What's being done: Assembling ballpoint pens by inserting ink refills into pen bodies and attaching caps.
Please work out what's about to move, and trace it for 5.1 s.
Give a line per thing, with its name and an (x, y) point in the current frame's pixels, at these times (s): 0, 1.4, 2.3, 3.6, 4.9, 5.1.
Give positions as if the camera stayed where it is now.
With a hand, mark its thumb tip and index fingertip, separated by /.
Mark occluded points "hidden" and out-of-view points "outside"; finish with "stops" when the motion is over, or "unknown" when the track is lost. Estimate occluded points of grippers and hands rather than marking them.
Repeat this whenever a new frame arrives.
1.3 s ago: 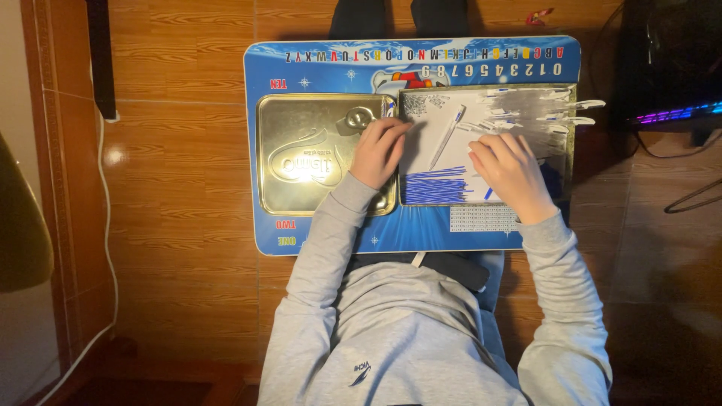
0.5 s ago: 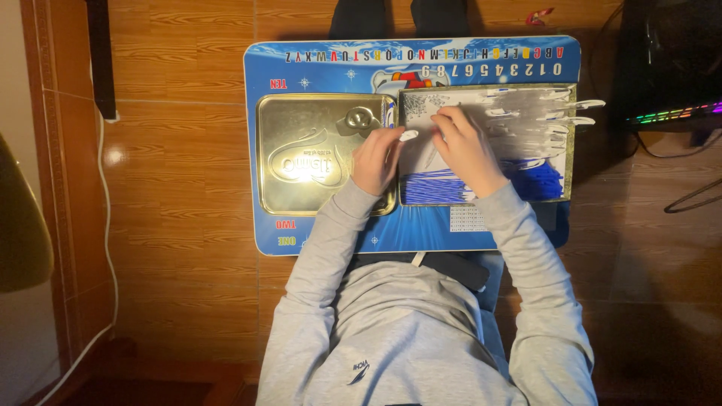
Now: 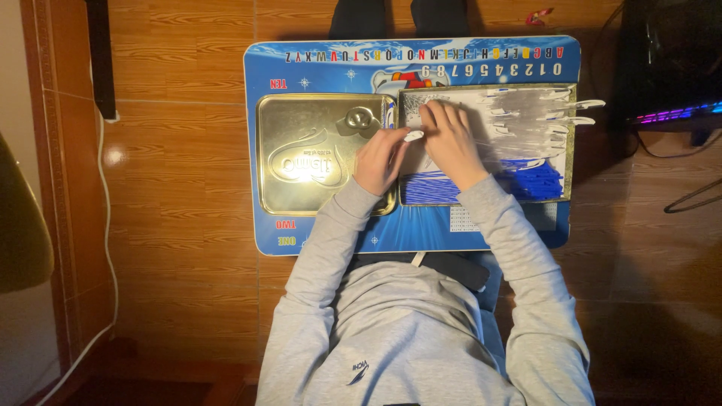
clear pen body with white clip: (408, 138) (403, 143) (415, 145) (403, 146) stops
left hand: (406, 139)/(408, 129) (406, 142)/(419, 128) (411, 152)/(426, 140) (407, 146)/(417, 132) (416, 153)/(417, 145) (416, 152)/(417, 144)
right hand: (425, 124)/(421, 105) (445, 146)/(441, 131) (435, 148)/(432, 137) (443, 163)/(439, 137) (451, 185)/(452, 179) (476, 195)/(479, 194)

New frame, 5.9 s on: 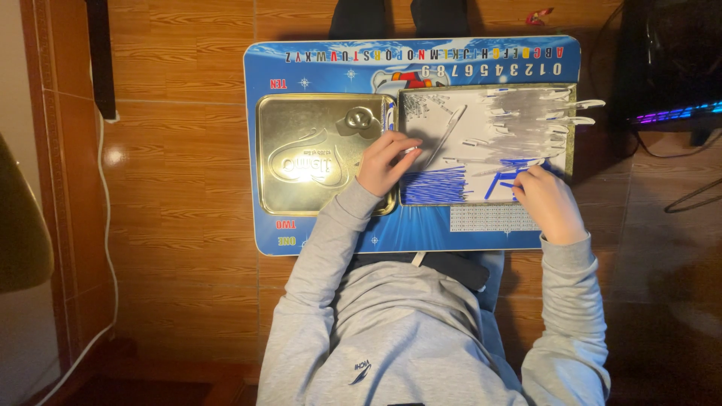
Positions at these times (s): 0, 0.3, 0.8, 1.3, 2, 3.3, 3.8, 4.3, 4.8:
clear pen body with white clip: (406, 152) (408, 152) (413, 157) (412, 160) (417, 158) (401, 149) (409, 138) (413, 144) (413, 137)
blue pen cap: (520, 187) (502, 177) (448, 157) (438, 157) (427, 155) hidden (419, 130) (427, 136) (425, 128)
left hand: (419, 149)/(420, 143) (421, 151)/(422, 144) (424, 159)/(427, 152) (425, 159)/(427, 153) (423, 159)/(426, 149) (416, 146)/(424, 130) (413, 141)/(417, 126) (415, 144)/(417, 133) (413, 141)/(416, 127)
right hand: (515, 189)/(519, 187) (502, 182)/(505, 176) (446, 160)/(450, 153) (433, 159)/(438, 154) (432, 160)/(425, 149) (438, 157)/(426, 151) stops

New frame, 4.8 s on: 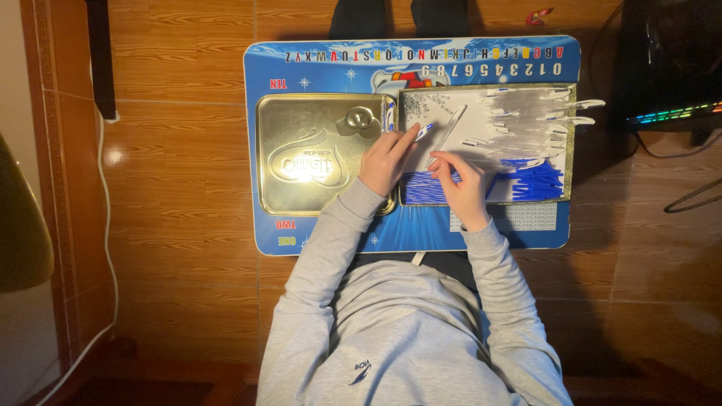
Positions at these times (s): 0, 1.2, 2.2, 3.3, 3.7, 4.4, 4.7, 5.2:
clear pen body with white clip: (415, 138) (414, 138) (414, 130) (345, 111) (351, 116) (378, 118) stops
blue pen cap: (428, 129) (426, 126) (425, 120) (345, 98) (352, 104) (380, 105) (381, 101) (381, 99)
left hand: (414, 141)/(418, 127) (412, 141)/(417, 126) (407, 138)/(414, 121) (348, 115)/(341, 111) (352, 123)/(350, 122) (377, 129)/(376, 125) (382, 128)/(381, 123) (381, 130)/(381, 119)
right hand: (441, 159)/(429, 156) (442, 159)/(430, 155) (445, 158)/(431, 154) (445, 158)/(433, 155) (444, 159)/(432, 155) (444, 159)/(431, 156) (444, 159)/(431, 155) (507, 141)/(514, 127)

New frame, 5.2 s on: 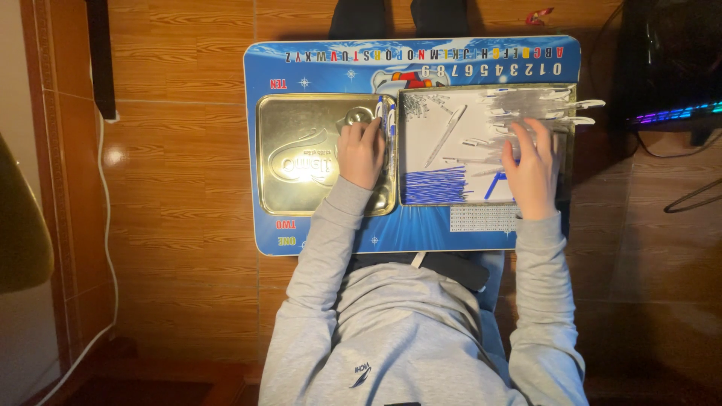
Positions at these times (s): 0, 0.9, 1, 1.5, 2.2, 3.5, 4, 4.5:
clear pen body with white clip: (496, 141) (488, 146) (468, 149) (425, 139) (380, 138) (402, 155) (408, 163) (411, 164)
small metal spring: hidden hidden hidden hidden hidden (436, 136) (431, 157) hidden
left hand: (380, 131)/(380, 121) (403, 140)/(406, 130) (412, 149)/(414, 137) (396, 146)/(394, 138) (390, 136)/(389, 129) (415, 156)/(421, 144) (426, 164)/(431, 157) (427, 170)/(432, 162)
right hand: (505, 141)/(511, 127) (481, 146)/(479, 140) (466, 151)/(464, 144) (448, 143)/(454, 142) (414, 147)/(414, 133) (437, 143)/(437, 129) (432, 157)/(432, 157) (436, 163)/(434, 162)

